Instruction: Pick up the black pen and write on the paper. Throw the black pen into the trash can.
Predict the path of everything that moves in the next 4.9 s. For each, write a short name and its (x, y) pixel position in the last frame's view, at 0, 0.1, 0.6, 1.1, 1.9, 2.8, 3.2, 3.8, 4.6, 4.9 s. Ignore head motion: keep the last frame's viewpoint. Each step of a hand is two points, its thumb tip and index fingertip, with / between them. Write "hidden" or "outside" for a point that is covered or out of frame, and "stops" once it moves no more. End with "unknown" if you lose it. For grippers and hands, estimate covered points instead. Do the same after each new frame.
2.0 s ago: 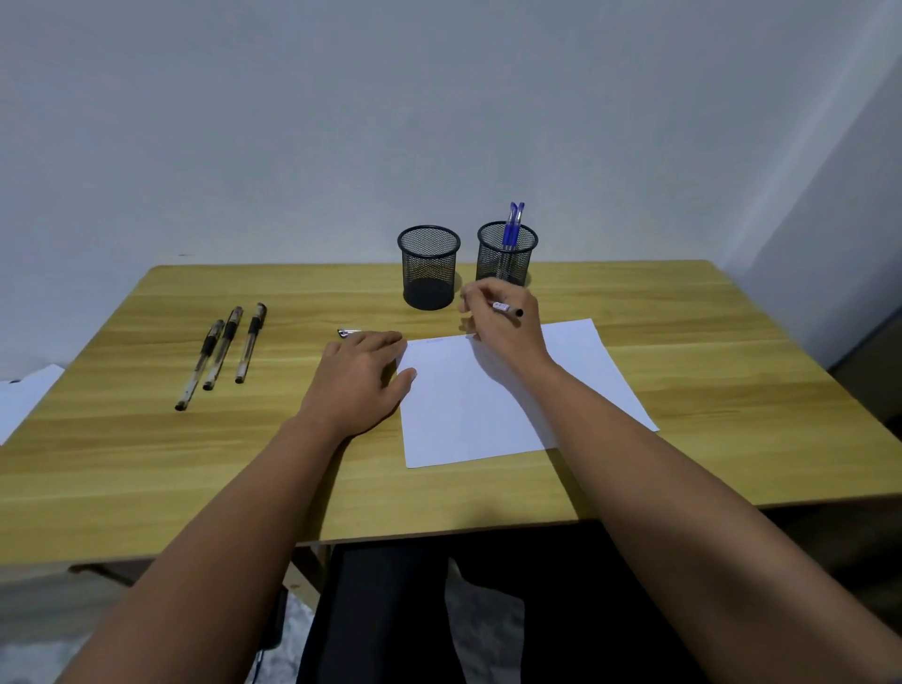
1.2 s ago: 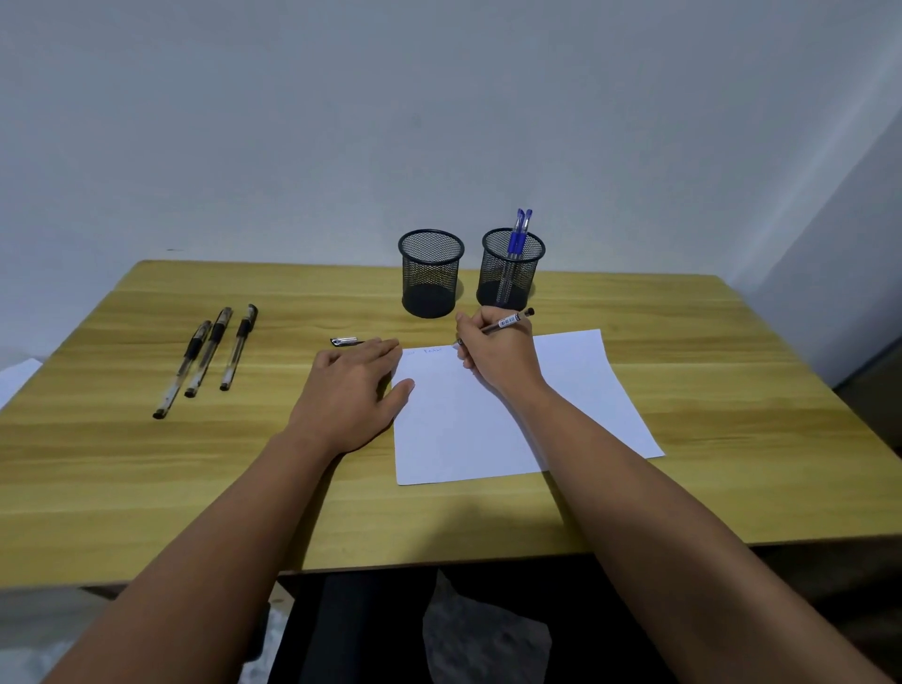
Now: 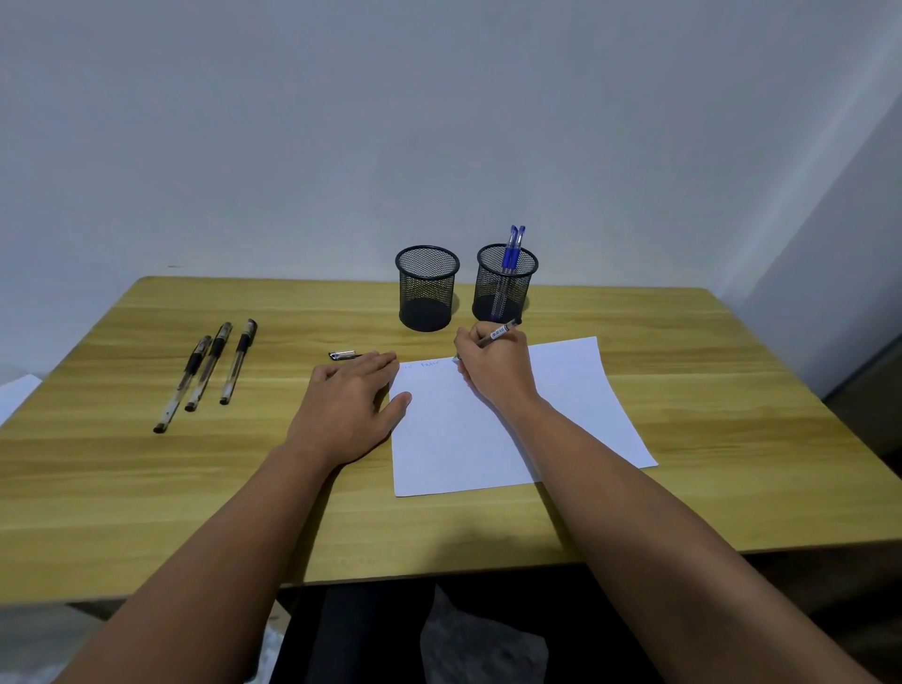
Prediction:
black pen: (488, 338) (486, 339) (489, 337) (494, 336) (510, 329) (428, 341) (435, 347) (455, 352) (526, 339) (643, 337)
pen cap: (344, 355) (344, 355) (344, 355) (344, 355) (344, 355) (359, 357) (373, 351) (396, 344) (494, 319) (621, 314)
left hand: (403, 395)/(399, 366) (404, 395)/(399, 366) (403, 394)/(398, 366) (403, 395)/(398, 365) (403, 394)/(399, 364) (355, 357)/(358, 347) (367, 350)/(376, 341) (396, 352)/(404, 343) (488, 309)/(490, 310) (619, 305)/(597, 296)
right hand: (463, 336)/(476, 362) (462, 337)/(473, 362) (465, 335)/(486, 359) (467, 338)/(489, 358) (482, 330)/(489, 348) (435, 336)/(431, 339) (445, 346)/(441, 350) (469, 355)/(465, 355) (532, 352)/(532, 349) (654, 357)/(646, 356)

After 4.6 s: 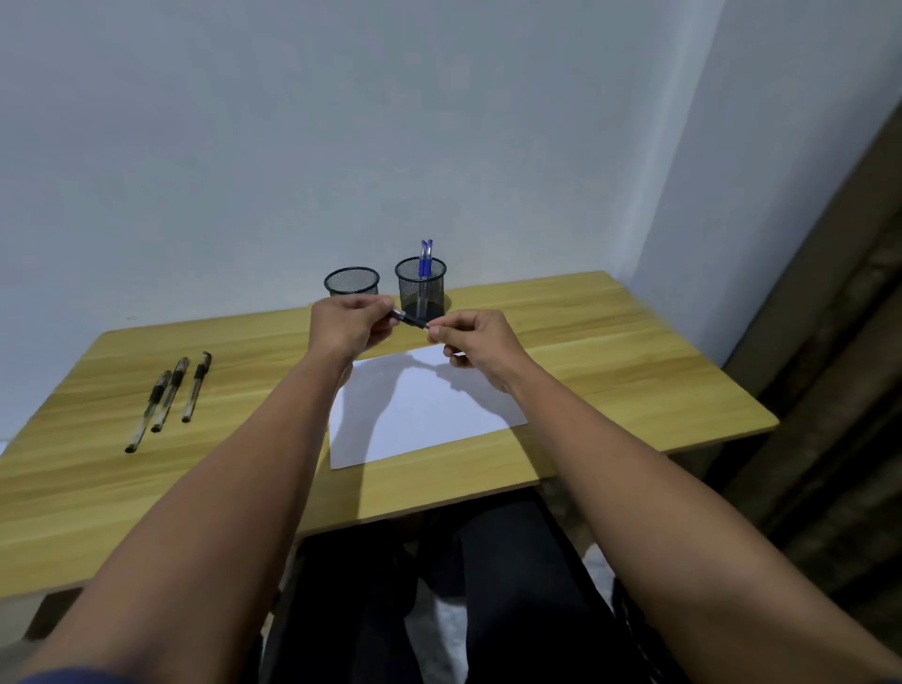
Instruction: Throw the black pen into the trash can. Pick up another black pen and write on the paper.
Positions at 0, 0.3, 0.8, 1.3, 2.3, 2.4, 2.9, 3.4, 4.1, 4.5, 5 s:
black pen: (426, 326) (522, 312) (850, 424) hidden hidden hidden hidden hidden hidden hidden hidden
black pen: (196, 386) (196, 386) (196, 386) (196, 386) (196, 386) (196, 386) (192, 388) (242, 352) (373, 291) (422, 292) (431, 339)
pen cap: (395, 313) (497, 295) (851, 401) hidden hidden hidden hidden hidden hidden hidden hidden
pen cap: hidden hidden hidden hidden hidden hidden hidden hidden (340, 318) (347, 344) (280, 369)
left hand: (390, 307)/(392, 307) (491, 288)/(480, 285) (706, 402)/(679, 398) (709, 398)/(680, 387) (424, 316)/(415, 311) (328, 322)/(324, 313) (168, 377)/(178, 373) (181, 362)/(177, 335) (338, 325)/(324, 342) (338, 341)/(332, 370) (277, 374)/(268, 354)
right hand: (434, 336)/(431, 333) (532, 326)/(528, 326) (851, 443)/(833, 440) (784, 543)/(787, 550) (492, 308)/(491, 316) (419, 312)/(419, 322) (190, 381)/(211, 386) (242, 352)/(259, 357) (358, 288)/(352, 304) (415, 294)/(407, 293) (420, 338)/(418, 332)

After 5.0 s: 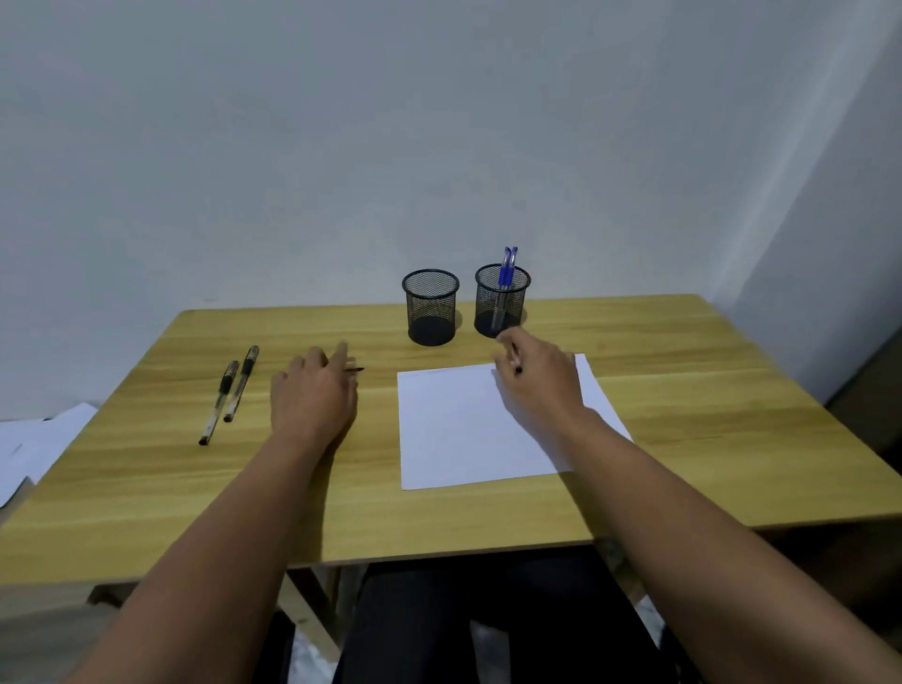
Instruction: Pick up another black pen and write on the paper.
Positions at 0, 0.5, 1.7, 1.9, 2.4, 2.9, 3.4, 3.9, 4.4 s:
black pen: (512, 355) (514, 376) (519, 347) (516, 347) (517, 346) (519, 346) (520, 344) (519, 344) (535, 339)
pen cap: (352, 369) (368, 357) stops
left hand: (350, 375)/(341, 352) (425, 405)/(418, 387) (421, 402)/(410, 377) stops
right hand: (502, 353)/(500, 346) (502, 382)/(504, 365) (483, 341)/(496, 363) (483, 344)/(493, 365) (484, 347)/(496, 370) (490, 347)/(504, 370) (492, 350)/(509, 367) (497, 352)/(514, 367) (511, 343)/(518, 358)

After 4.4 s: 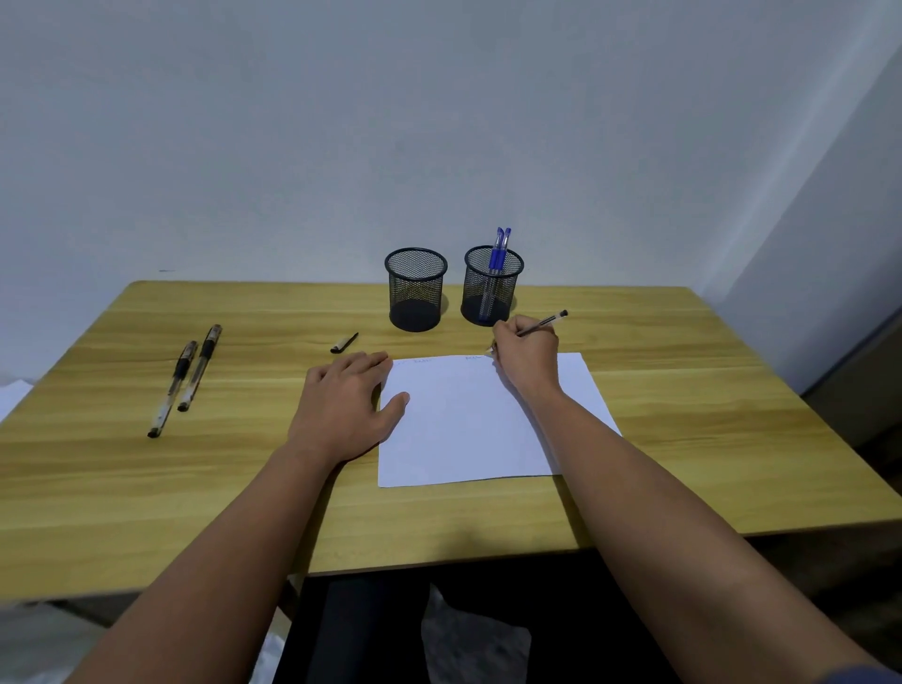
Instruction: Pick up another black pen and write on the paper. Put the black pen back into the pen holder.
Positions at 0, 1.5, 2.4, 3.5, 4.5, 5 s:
black pen: (528, 330) (450, 333) (459, 321) (423, 198) (413, 248) (409, 270)
pen cap: (344, 343) (382, 339) (425, 306) (412, 148) (401, 212) (396, 239)
left hand: (401, 395)/(389, 366) (370, 342)/(381, 340) (418, 301)/(419, 298) (429, 285)/(372, 248) (246, 292)/(247, 280) (176, 341)/(185, 344)
right hand: (501, 333)/(508, 349) (463, 331)/(456, 335) (466, 337)/(466, 330) (424, 218)/(423, 197) (321, 257)/(312, 256) (190, 364)/(216, 365)

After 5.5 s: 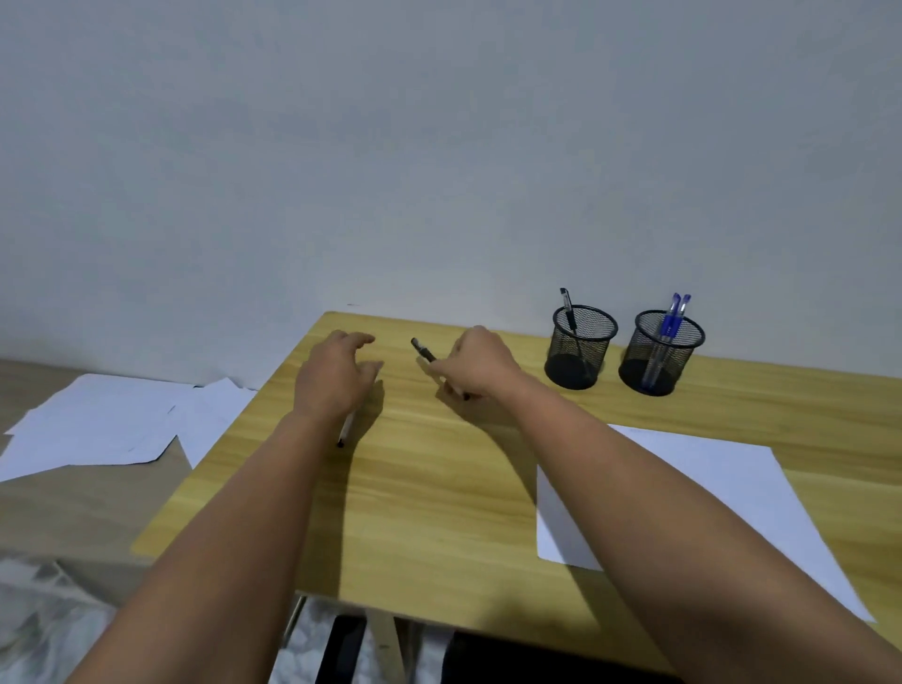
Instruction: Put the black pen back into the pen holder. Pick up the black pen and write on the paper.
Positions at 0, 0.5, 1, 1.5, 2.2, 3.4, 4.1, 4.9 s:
black pen: (438, 367) (596, 366) (682, 356) (742, 348) (688, 458) (656, 457) (720, 414) (712, 419)
pen cap: hidden (551, 380) (643, 381) (599, 389) (485, 403) stops
left hand: (376, 361)/(371, 337) (543, 381)/(542, 382) (640, 378)/(629, 410) (598, 380)/(583, 410) (559, 439)/(551, 418) (558, 448)/(564, 420) (560, 450)/(564, 419) (573, 457)/(552, 416)
right hand: (433, 369)/(452, 380) (594, 359)/(593, 373) (662, 340)/(650, 364) (715, 346)/(706, 350) (677, 457)/(671, 442) (641, 459)/(630, 436) (683, 395)/(673, 407) (663, 408)/(680, 433)

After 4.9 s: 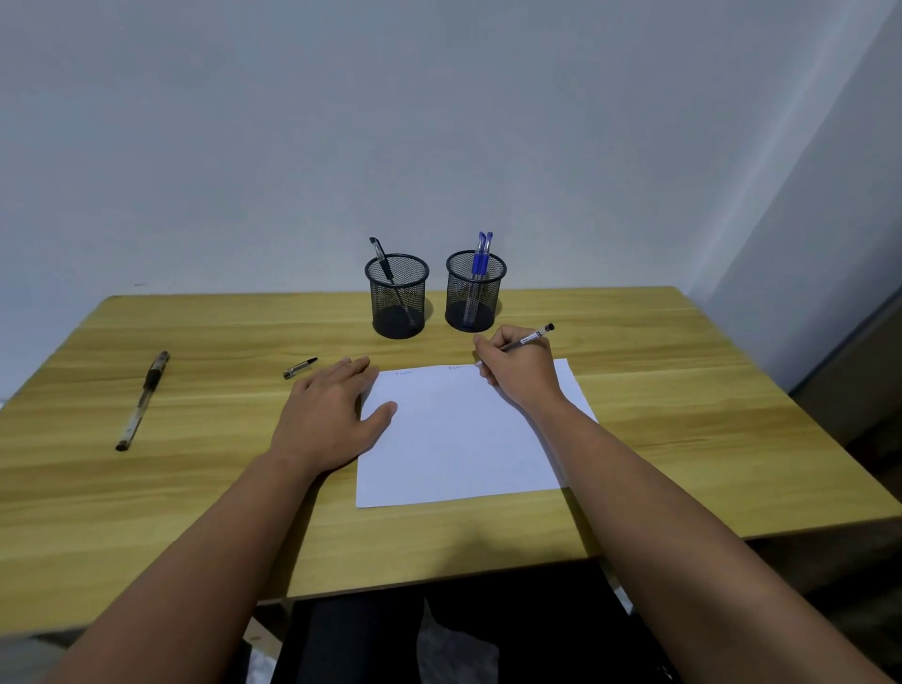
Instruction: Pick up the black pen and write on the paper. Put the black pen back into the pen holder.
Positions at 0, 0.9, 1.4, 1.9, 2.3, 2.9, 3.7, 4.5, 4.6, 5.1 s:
black pen: (516, 344) (512, 344) (515, 342) (517, 340) (517, 341) (518, 339) (500, 318) (422, 339) stops
pen cap: (300, 368) (300, 368) (300, 368) (300, 368) (300, 368) (300, 368) (309, 360) (338, 340) (345, 336) (356, 334)
left hand: (390, 405)/(376, 369) (389, 411)/(374, 368) (388, 411)/(374, 367) (389, 412)/(374, 368) (388, 413)/(373, 369) (389, 412)/(374, 368) (312, 363)/(302, 335) (341, 346)/(352, 338) (346, 343)/(357, 336) (364, 341)/(372, 330)
right hand: (477, 342)/(491, 362) (478, 344)/(491, 368) (486, 344)/(501, 367) (493, 348)/(508, 364) (495, 349)/(509, 368) (497, 347)/(511, 361) (481, 302)/(467, 308) (426, 347)/(427, 341) stops

